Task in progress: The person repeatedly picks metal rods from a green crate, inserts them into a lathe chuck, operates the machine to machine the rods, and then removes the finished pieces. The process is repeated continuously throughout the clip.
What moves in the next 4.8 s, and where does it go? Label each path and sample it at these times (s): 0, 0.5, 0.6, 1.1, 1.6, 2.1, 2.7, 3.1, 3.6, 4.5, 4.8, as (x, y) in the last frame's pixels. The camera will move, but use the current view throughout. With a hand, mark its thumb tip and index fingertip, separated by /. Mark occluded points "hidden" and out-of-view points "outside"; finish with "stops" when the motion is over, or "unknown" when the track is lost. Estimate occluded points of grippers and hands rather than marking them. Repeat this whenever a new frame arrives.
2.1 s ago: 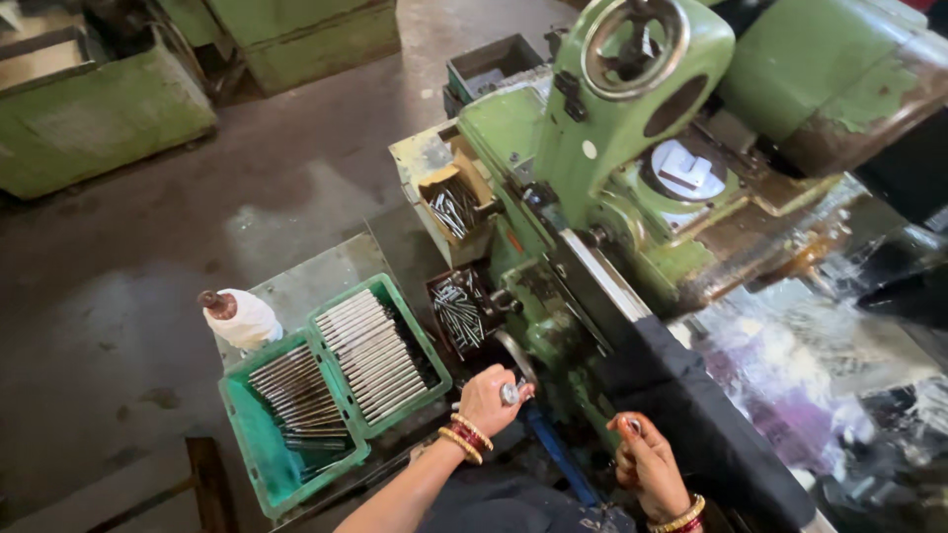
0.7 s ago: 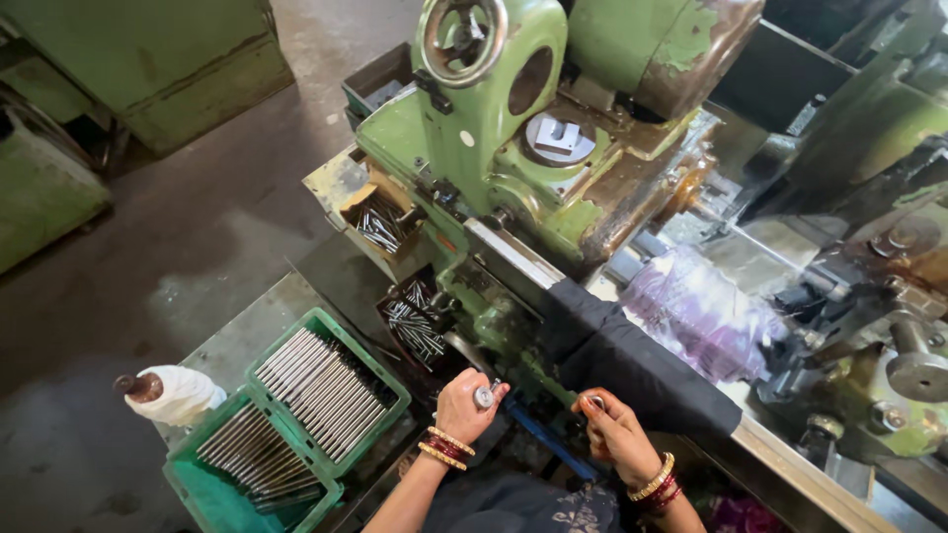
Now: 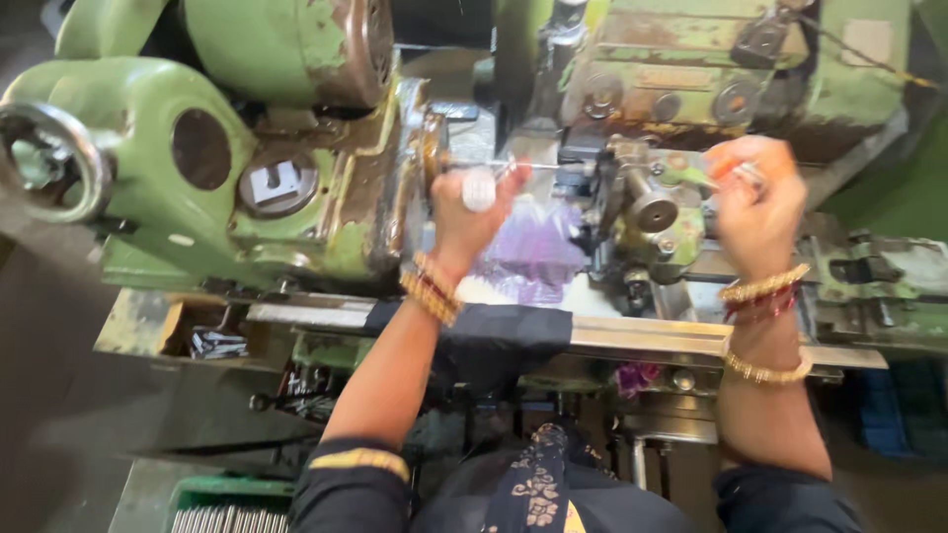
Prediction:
tailstock lever with black knob: (693, 176) (712, 185) (713, 186) (716, 191) (718, 191) (705, 198) (718, 185) (705, 198) (718, 185) stops
steel rod: (478, 190) (536, 183) (534, 182) (529, 181) (533, 180) (531, 169) (524, 176) (522, 174) (520, 173) (513, 159) (513, 159)
steel rod: (521, 166) (519, 166) (517, 166) (521, 169) (522, 168) (505, 178) (505, 181) (497, 188) (495, 185) (405, 249) (254, 416)
metal ring clamp (lathe dog): (478, 190) (521, 165) (521, 164) (514, 163) (518, 161) (501, 158) (494, 165) (490, 173) (485, 173) (481, 160) hidden
metal ring clamp (lathe dog): (490, 163) (490, 163) (490, 163) (496, 166) (493, 165) hidden hidden hidden hidden (403, 251) (246, 416)
small metal key wrench: (748, 175) hidden hidden hidden hidden hidden hidden hidden (762, 223) hidden hidden
left hand: (525, 172)/(501, 199) (531, 151)/(532, 164) (528, 146)/(526, 160) (525, 150)/(530, 160) (529, 150)/(533, 156) (505, 134)/(513, 140) (494, 139)/(499, 149) (494, 145)/(504, 150) (492, 147)/(497, 150) (412, 272)/(401, 242) (265, 397)/(258, 415)
right hand: (725, 171)/(726, 167) (760, 201)/(757, 188) (764, 201)/(760, 190) (764, 215)/(760, 202) (766, 213)/(762, 205) (746, 230)/(753, 228) (770, 193)/(769, 204) (744, 236)/(748, 228) (773, 225)/(769, 192) (663, 400)/(660, 391) (466, 402)/(464, 405)

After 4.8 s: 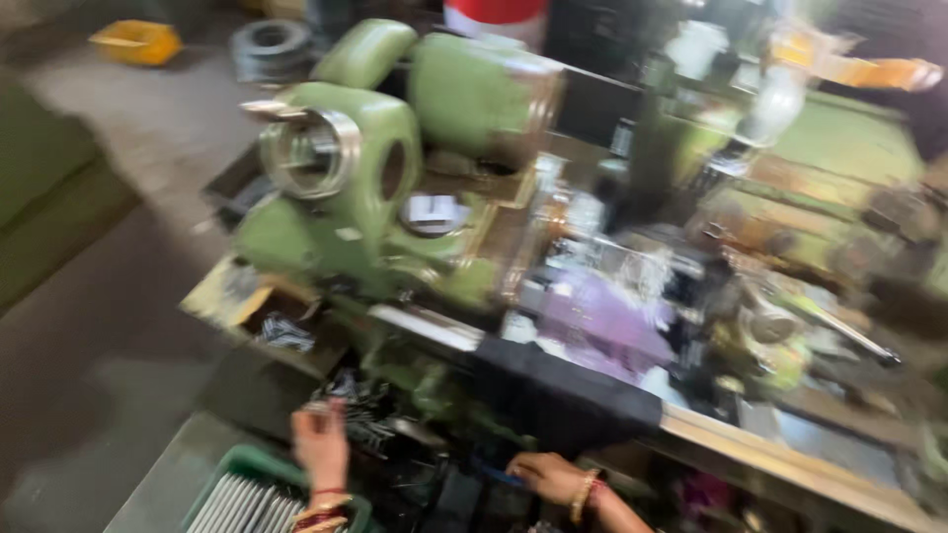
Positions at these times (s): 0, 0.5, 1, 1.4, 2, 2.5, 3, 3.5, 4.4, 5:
steel rod: (318, 413) (322, 452) (331, 499) (353, 429) (267, 517) (271, 519) hidden hidden hidden hidden
steel rod: hidden hidden hidden hidden hidden hidden hidden outside (363, 440) (400, 468)
metal ring clamp (lathe dog): (317, 410) (324, 448) (336, 497) (356, 400) (484, 366) (464, 362) (469, 371) (452, 370) (381, 419) (460, 466)
small metal key wrench: hidden (351, 435) (348, 484) hidden hidden hidden hidden hidden hidden hidden
left hand: (338, 398)/(325, 413) (331, 448)/(313, 437) (334, 499)/(331, 481) (363, 439)/(345, 435) (272, 525)/(274, 521) (302, 504)/(302, 480) outside outside (396, 430)/(383, 420) (463, 464)/(449, 467)
right hand: (516, 469)/(511, 471) (348, 426)/(348, 432) (340, 466)/(350, 482) (378, 387)/(377, 391) (498, 361)/(495, 373) (481, 362)/(480, 373) (484, 366)/(485, 380) (465, 366)/(464, 381) (409, 401)/(413, 416) (473, 469)/(503, 479)

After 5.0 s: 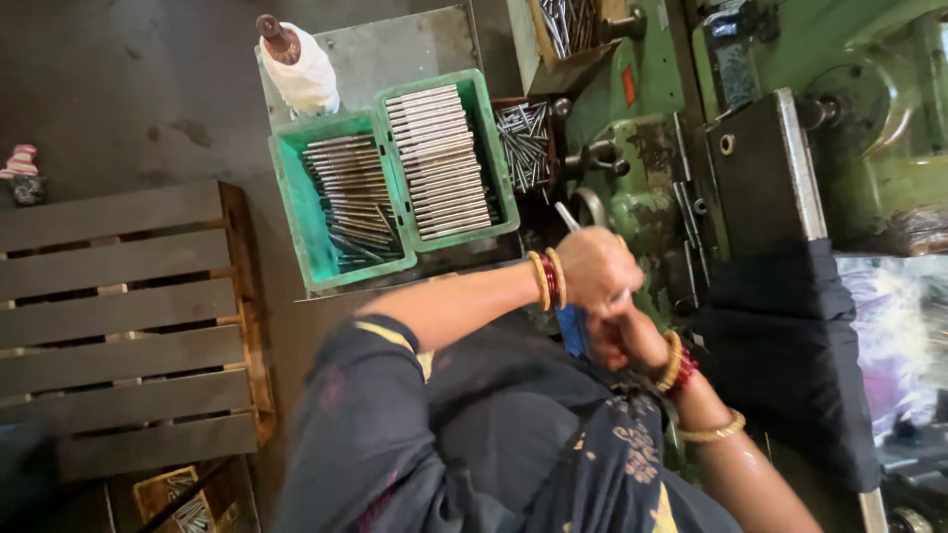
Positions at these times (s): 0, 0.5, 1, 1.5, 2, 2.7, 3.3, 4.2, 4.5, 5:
steel rod: (581, 237) (549, 279) (574, 262) (558, 264) (559, 264) (589, 264) (599, 255) (843, 324) (934, 350) outside
metal ring clamp (lathe dog): (622, 292) (588, 293) (612, 276) (592, 275) (589, 274) (582, 266) (582, 248) hidden hidden hidden
small metal key wrench: hidden hidden (709, 331) (698, 329) (690, 329) (661, 309) (658, 306) hidden hidden hidden
left hand: (624, 292)/(615, 281) (607, 291)/(584, 287) (634, 271)/(605, 271) (615, 271)/(585, 271) (610, 273)/(583, 271) (611, 268)/(586, 261) (609, 259)/(582, 244) outside outside outside
right hand: (606, 297)/(617, 329) (700, 327)/(683, 330) (701, 327)/(688, 328) (693, 326)/(677, 325) (684, 324)/(669, 325) (651, 307)/(639, 309) (650, 295)/(634, 297) outside outside outside

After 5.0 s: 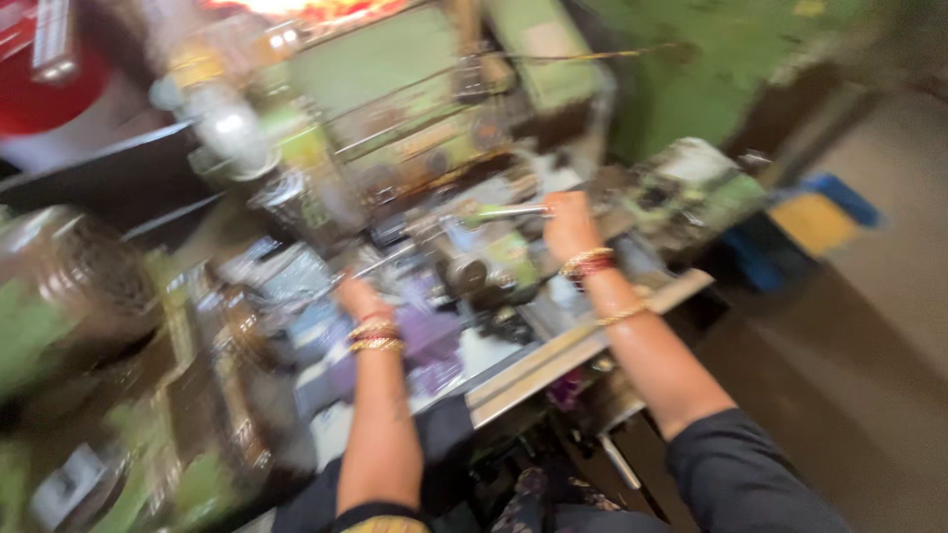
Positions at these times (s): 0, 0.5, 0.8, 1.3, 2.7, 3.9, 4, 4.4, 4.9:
steel rod: (370, 268) (366, 267) (358, 272) (344, 287) (342, 300) outside outside outside outside
steel rod: (376, 294) (379, 286) (378, 287) (356, 272) (359, 275) (322, 300) (322, 300) hidden hidden
metal ring clamp (lathe dog): (315, 299) (315, 299) (319, 294) hidden hidden outside outside outside outside
metal ring clamp (lathe dog): hidden (349, 270) (347, 271) (323, 278) (325, 294) hidden hidden hidden hidden
small metal key wrench: hidden hidden hidden hidden (621, 196) hidden hidden outside outside
left hand: (343, 264)/(349, 264) (349, 253)/(356, 252) (351, 255)/(358, 255) (317, 254)/(329, 256) (324, 268)/(333, 270) outside outside outside outside
right hand: (557, 215)/(548, 207) (566, 204)/(560, 195) (567, 206)/(560, 196) (561, 213)/(568, 211) (625, 192)/(617, 176) outside outside outside outside

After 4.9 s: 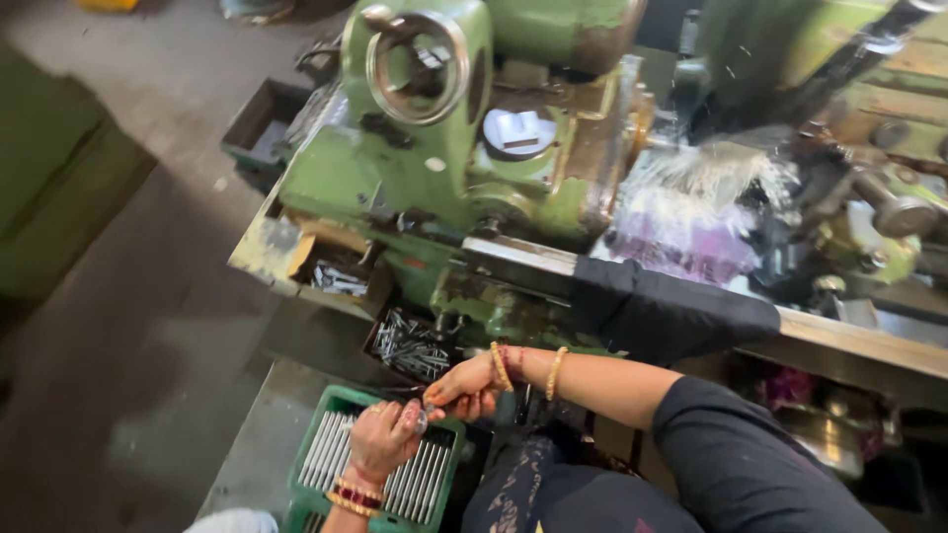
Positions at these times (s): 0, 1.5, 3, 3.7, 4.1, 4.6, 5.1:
steel rod: hidden hidden hidden (385, 385) (377, 373) (305, 431) (426, 377)
metal ring clamp (lathe dog): (419, 419) (559, 310) (443, 319) (414, 315) (434, 304) (438, 307) (419, 331)
small metal key wrench: (431, 406) hidden hidden (470, 347) (484, 333) (490, 336) (482, 357)
left hand: (420, 409)/(413, 399) outside (336, 436)/(338, 436) (371, 374)/(365, 361) (382, 384)/(367, 382) (287, 418)/(282, 404) (423, 349)/(409, 325)
right hand: (423, 403)/(435, 417) (577, 310)/(574, 322) (462, 315)/(461, 324) (434, 316)/(436, 327) (454, 301)/(456, 312) (457, 305)/(462, 318) (442, 324)/(443, 343)

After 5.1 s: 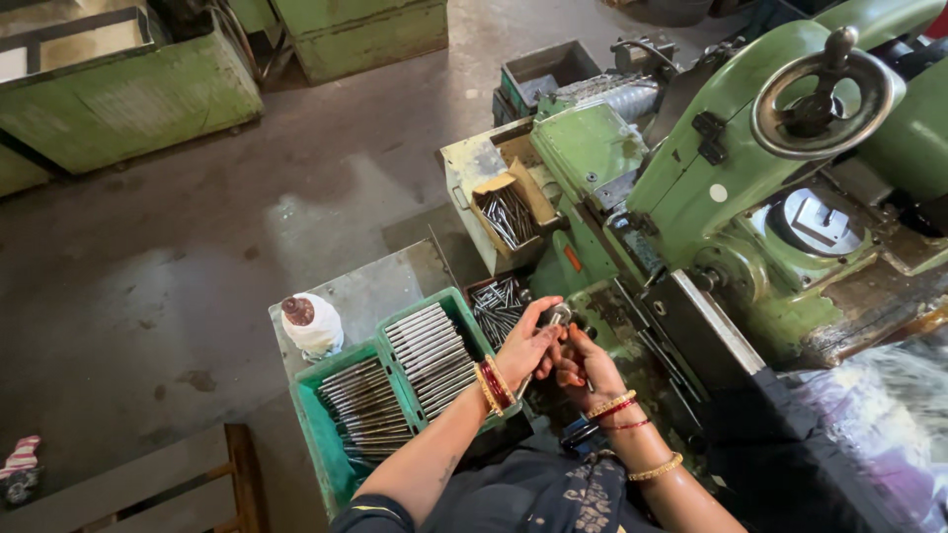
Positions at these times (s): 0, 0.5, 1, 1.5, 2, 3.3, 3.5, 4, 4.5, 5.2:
steel rod: hidden hidden hidden hidden hidden outside outside outside outside (939, 407)
steel rod: (539, 349) (545, 321) (516, 335) (533, 351) (528, 393) outside (947, 433) outside outside outside
metal ring clamp (lathe dog): (560, 314) (552, 316) (555, 361) (573, 396) (530, 394) outside outside outside outside outside
small metal key wrench: (585, 376) (571, 318) (565, 383) (639, 424) (730, 474) hidden hidden hidden hidden hidden
left hand: (557, 329)/(560, 303) (560, 320)/(560, 309) (568, 366)/(555, 351) (595, 385)/(573, 380) (561, 392)/(530, 394) outside outside outside outside outside
right hand: (577, 325)/(565, 338) (585, 318)/(578, 330) (565, 358)/(572, 394) (601, 372)/(584, 397) (723, 474)/(707, 476) outside outside outside outside outside

